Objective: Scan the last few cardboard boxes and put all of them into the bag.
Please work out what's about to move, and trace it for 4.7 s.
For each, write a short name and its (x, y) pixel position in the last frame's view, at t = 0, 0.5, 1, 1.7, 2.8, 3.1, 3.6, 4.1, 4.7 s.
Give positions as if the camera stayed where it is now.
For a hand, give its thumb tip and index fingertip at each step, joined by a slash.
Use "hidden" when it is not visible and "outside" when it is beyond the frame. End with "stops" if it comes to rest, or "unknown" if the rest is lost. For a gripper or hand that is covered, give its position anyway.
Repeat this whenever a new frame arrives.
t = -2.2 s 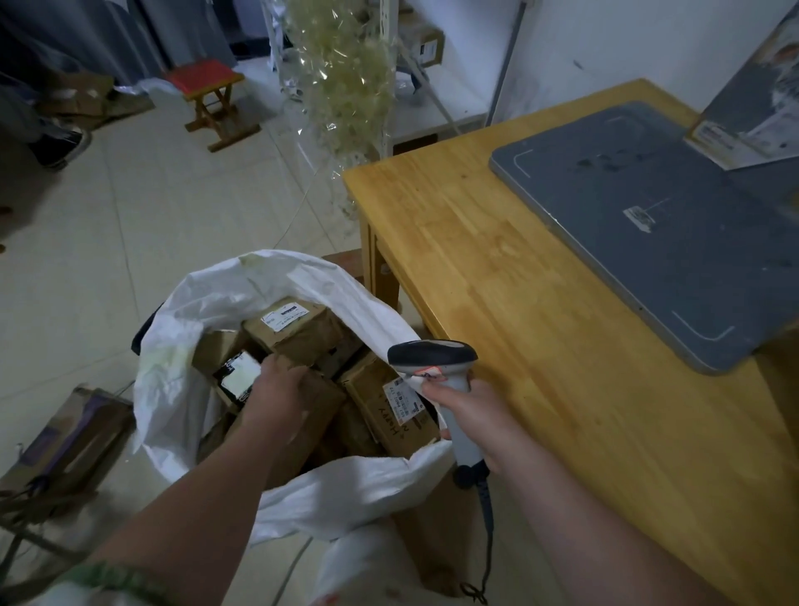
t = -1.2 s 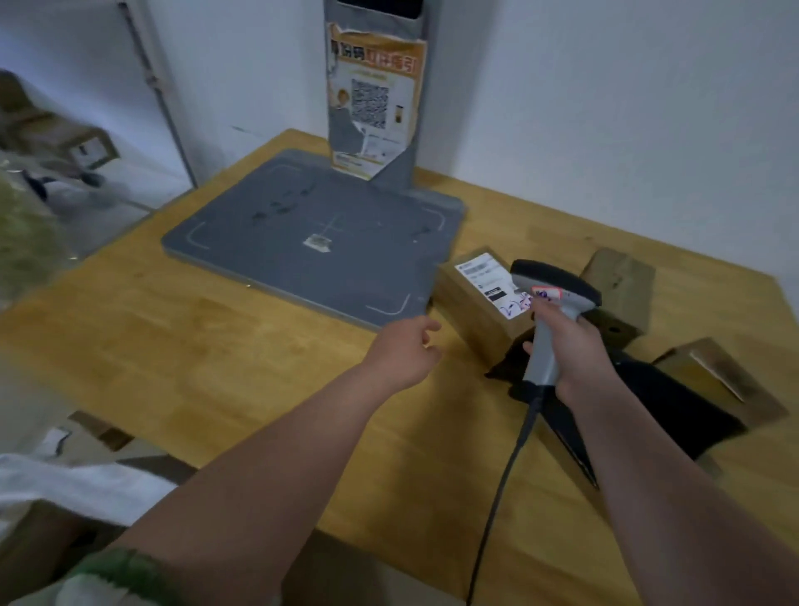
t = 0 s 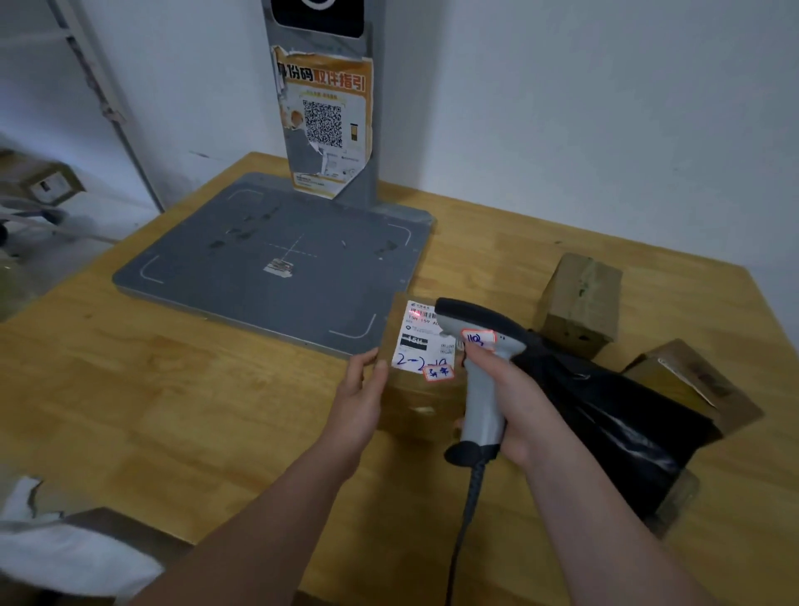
grey handheld barcode scanner: (483, 362) (489, 450) (492, 468) (481, 477) (78, 570) (100, 535) (84, 526) (51, 528) (34, 572)
cardboard box with blue handwriting and red sticker: (422, 362) (383, 447) (346, 419) (327, 418) outside outside outside outside outside
left hand: (383, 356)/(387, 349) (360, 480)/(363, 460) (348, 527)/(304, 433) (327, 517)/(281, 433) outside outside outside outside outside
right hand: (460, 346)/(450, 354) (463, 438)/(446, 427) (444, 453)/(445, 464) (428, 458)/(438, 484) outside (73, 588)/(106, 572) (86, 586)/(95, 536) (50, 572)/(75, 527) outside/(28, 587)

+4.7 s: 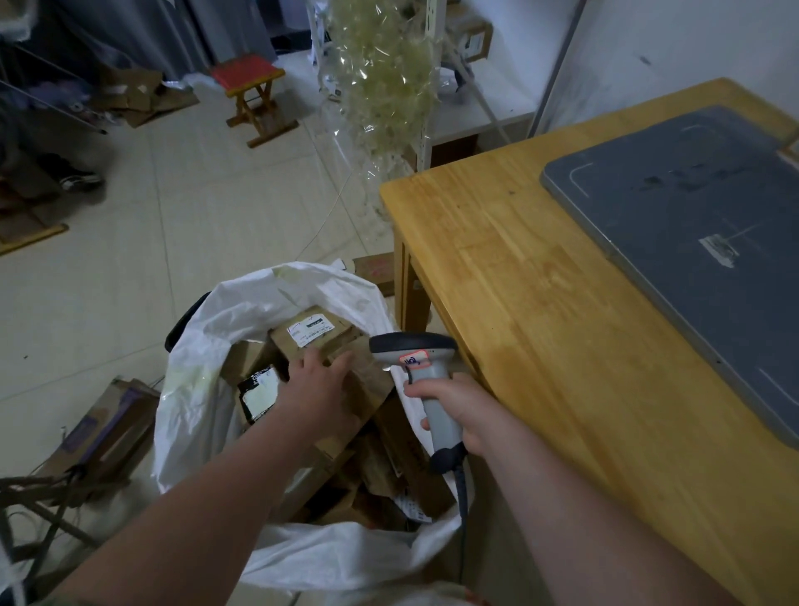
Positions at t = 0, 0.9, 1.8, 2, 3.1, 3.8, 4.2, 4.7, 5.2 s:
grey handheld barcode scanner: (431, 381) (473, 334) outside outside outside outside outside outside (683, 506)
cardboard box with blue handwriting and red sticker: (343, 390) (379, 357) (357, 345) stops
black plastic mailer with white label: outside outside outside outside outside (765, 564) (769, 567) (797, 570) (470, 380)
left hand: (360, 418)/(352, 351) (392, 395)/(383, 333) (716, 400)/(709, 387) outside outside (743, 597)/(748, 510) (743, 589)/(752, 536) (782, 549)/(797, 539) (435, 363)/(440, 340)
right hand: (401, 391)/(416, 383) (448, 346)/(460, 341) outside outside outside outside outside outside (625, 494)/(629, 507)

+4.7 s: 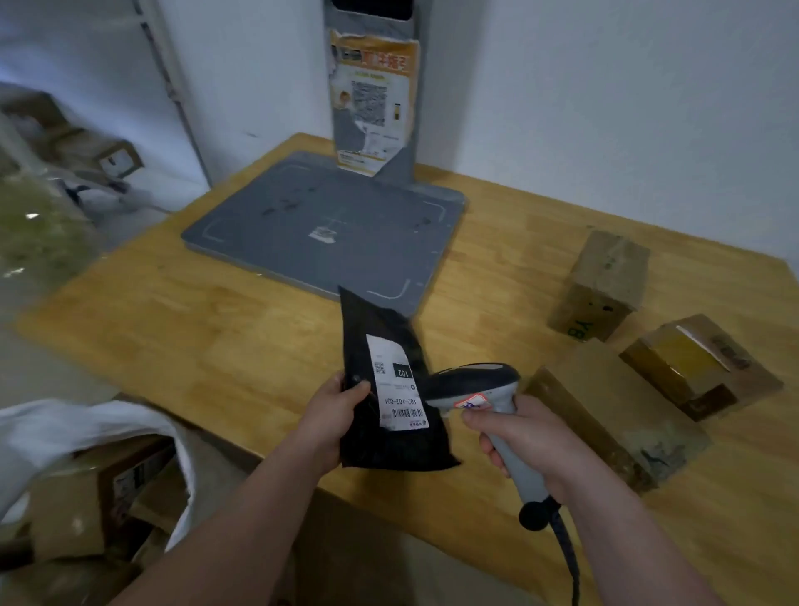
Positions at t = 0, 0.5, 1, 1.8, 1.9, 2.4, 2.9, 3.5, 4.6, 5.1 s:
grey handheld barcode scanner: (493, 415) (245, 400) (156, 443) (213, 425) (244, 409) (588, 393) (691, 446) (604, 421) (579, 408) (533, 406)
black plastic mailer with white label: (392, 387) (63, 424) (36, 557) (127, 600) stops
cardboard box with G32 label: (618, 412) (618, 412) (618, 412) (618, 412) (618, 412) (618, 412) (613, 414) (490, 402) (449, 393) (437, 401)
left hand: (368, 382)/(373, 371) (11, 437)/(22, 416) (8, 577)/(15, 552) (78, 498)/(96, 497) (126, 443)/(141, 436) (472, 376)/(480, 370) (574, 388)/(549, 349) (425, 359)/(424, 377) (397, 378)/(387, 342) (392, 372)/(391, 342)
right hand: (456, 415)/(469, 427) (206, 419)/(222, 426) (123, 470)/(135, 471) (180, 444)/(194, 450) (210, 429)/(222, 433) (551, 387)/(557, 390) (662, 422)/(671, 426) (581, 404)/(561, 401) (542, 415)/(542, 406) (510, 434)/(521, 425)

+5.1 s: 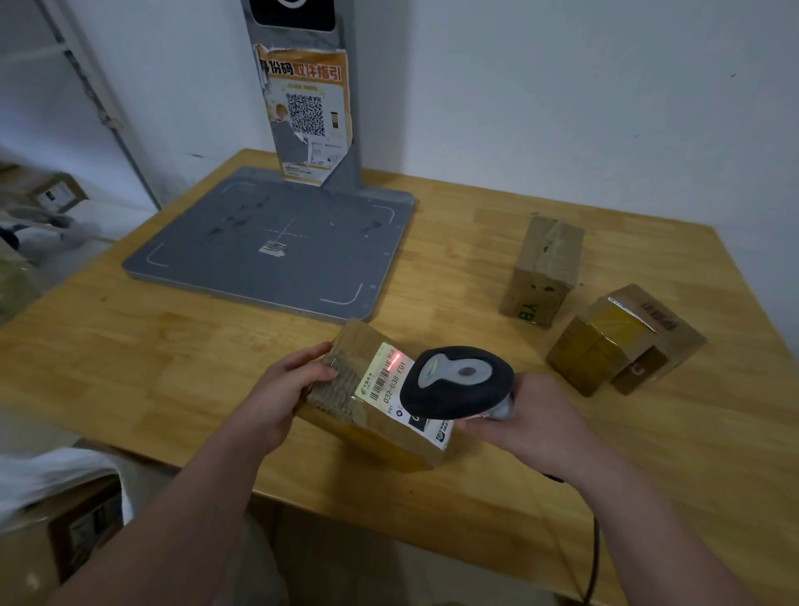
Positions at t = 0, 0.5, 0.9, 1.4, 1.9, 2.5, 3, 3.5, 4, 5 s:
grey handheld barcode scanner: (472, 390) (456, 393) (308, 382) (32, 491) (13, 544) (18, 556) (41, 543) (72, 524) (125, 448) (696, 342)
cardboard box with G32 label: (377, 397) (349, 397) (182, 403) outside outside outside outside outside outside outside
small box with yellow tape: (599, 344) (599, 344) (599, 344) hidden hidden hidden hidden hidden hidden (615, 338)
left hand: (338, 376)/(339, 346) (311, 378)/(313, 351) (146, 410)/(140, 378) outside outside outside outside outside (15, 506)/(27, 491) (613, 340)/(613, 289)
right hand: (452, 420)/(463, 410) (439, 424)/(443, 412) (285, 419)/(287, 400) (9, 541)/(25, 527) (4, 584)/(26, 565) (8, 590)/(14, 570) (32, 578)/(45, 560) (63, 560)/(73, 544) (98, 478)/(117, 470) (672, 324)/(674, 327)

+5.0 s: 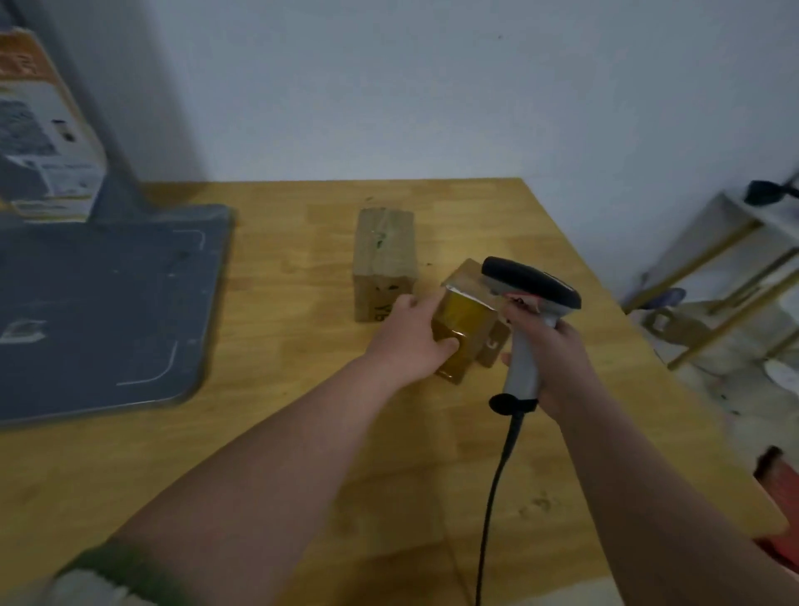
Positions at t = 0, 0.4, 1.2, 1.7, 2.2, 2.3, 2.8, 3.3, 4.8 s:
grey handheld barcode scanner: (527, 319) (502, 352) (424, 418) (405, 416) (367, 413) (332, 415) outside outside (337, 376)
small box with yellow tape: (462, 327) (422, 369) (308, 397) (279, 400) (244, 405) (206, 415) outside outside hidden
left hand: (459, 334)/(447, 279) (404, 330)/(408, 336) (300, 449)/(292, 413) (278, 456)/(252, 413) (241, 459)/(214, 422) (200, 471)/(176, 437) outside outside (205, 386)/(215, 365)
right hand: (503, 306)/(506, 308) (480, 337)/(474, 341) (387, 412)/(385, 409) (361, 415)/(358, 409) (322, 416)/(323, 414) (284, 424)/(286, 420) outside outside (296, 371)/(305, 365)

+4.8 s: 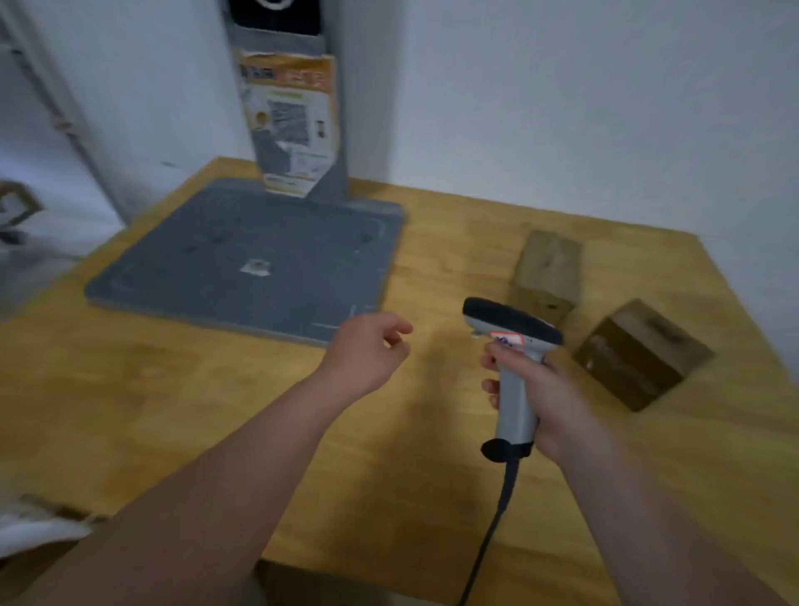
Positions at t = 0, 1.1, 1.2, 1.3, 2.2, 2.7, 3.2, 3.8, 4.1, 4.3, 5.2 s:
grey handheld barcode scanner: (516, 362) (704, 358) (698, 355) (701, 351) (660, 411) (620, 415) (631, 417) (631, 417) (635, 420) (630, 414) (509, 385)
brown box printed 'moody': (643, 352) (622, 331) (622, 332) (622, 333) (542, 384) (502, 384) (494, 385) (478, 386) (477, 384) (476, 384) (383, 372)
left hand: (407, 338)/(412, 325) (630, 345)/(606, 308) (619, 336)/(598, 299) (612, 326)/(592, 290) (534, 395)/(502, 367) (502, 424)/(479, 388) (485, 423)/(470, 390) (462, 423)/(459, 398) (459, 420)/(460, 399) (459, 419)/(458, 397) (367, 408)/(349, 380)
right hand: (486, 347)/(485, 346) (687, 338)/(674, 337) (681, 334)/(674, 340) (686, 330)/(682, 336) (634, 386)/(617, 387) (586, 394)/(584, 412) (590, 396)/(595, 415) (590, 405)/(595, 421) (593, 407)/(601, 422) (591, 405)/(597, 417) (467, 379)/(470, 384)

